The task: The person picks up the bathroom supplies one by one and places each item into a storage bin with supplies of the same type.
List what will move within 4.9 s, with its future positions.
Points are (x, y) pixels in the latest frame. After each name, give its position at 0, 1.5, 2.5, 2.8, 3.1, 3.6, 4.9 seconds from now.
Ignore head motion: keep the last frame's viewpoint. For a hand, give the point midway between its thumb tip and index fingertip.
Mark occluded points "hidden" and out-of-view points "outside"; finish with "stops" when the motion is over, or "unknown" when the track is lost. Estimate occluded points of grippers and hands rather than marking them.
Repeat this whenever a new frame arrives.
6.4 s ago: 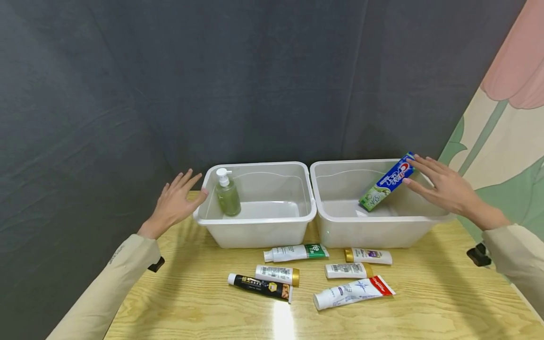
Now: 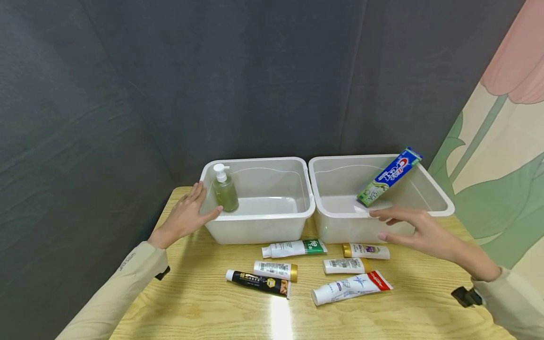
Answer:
right hand: (383, 227) (371, 243) (368, 248) (366, 251) (364, 253) (362, 258) (357, 267)

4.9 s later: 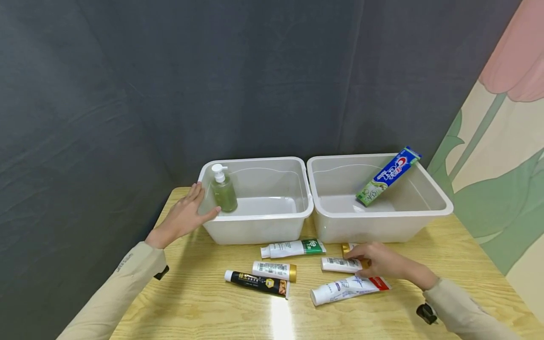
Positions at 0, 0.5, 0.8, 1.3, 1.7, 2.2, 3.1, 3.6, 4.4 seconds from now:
small white shampoo bottle with gold cap: (345, 264) (343, 264) (340, 268) (340, 268) (340, 268) (339, 263) (341, 262) (338, 256) (336, 247)
right hand: (356, 267) (355, 267) (352, 269) (352, 269) (353, 267) (353, 262) (353, 254) (354, 247) (355, 237)

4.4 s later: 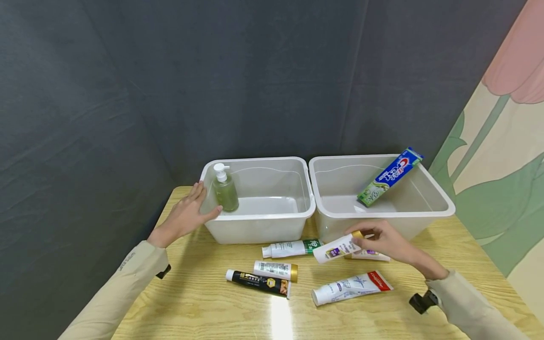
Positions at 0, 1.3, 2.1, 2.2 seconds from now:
small white shampoo bottle with gold cap: (337, 247) (333, 226) (323, 208) (322, 205)
right hand: (357, 238) (354, 216) (344, 199) (343, 197)

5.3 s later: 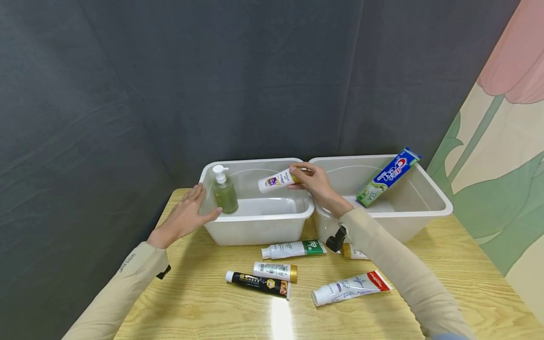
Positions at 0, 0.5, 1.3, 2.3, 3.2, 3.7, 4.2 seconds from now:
small white shampoo bottle with gold cap: (280, 179) (279, 176) (271, 176) (277, 207) stops
right hand: (296, 168) (292, 166) (286, 166) (283, 173) (282, 169) stops

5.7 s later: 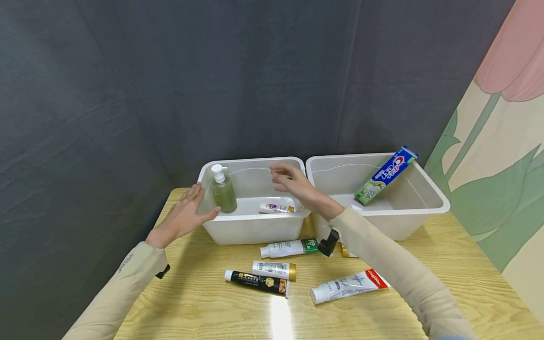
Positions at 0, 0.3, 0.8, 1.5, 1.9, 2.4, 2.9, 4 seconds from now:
right hand: (279, 172) (280, 176) (282, 185) (284, 196) (287, 201) (287, 210) (291, 219) (292, 238)

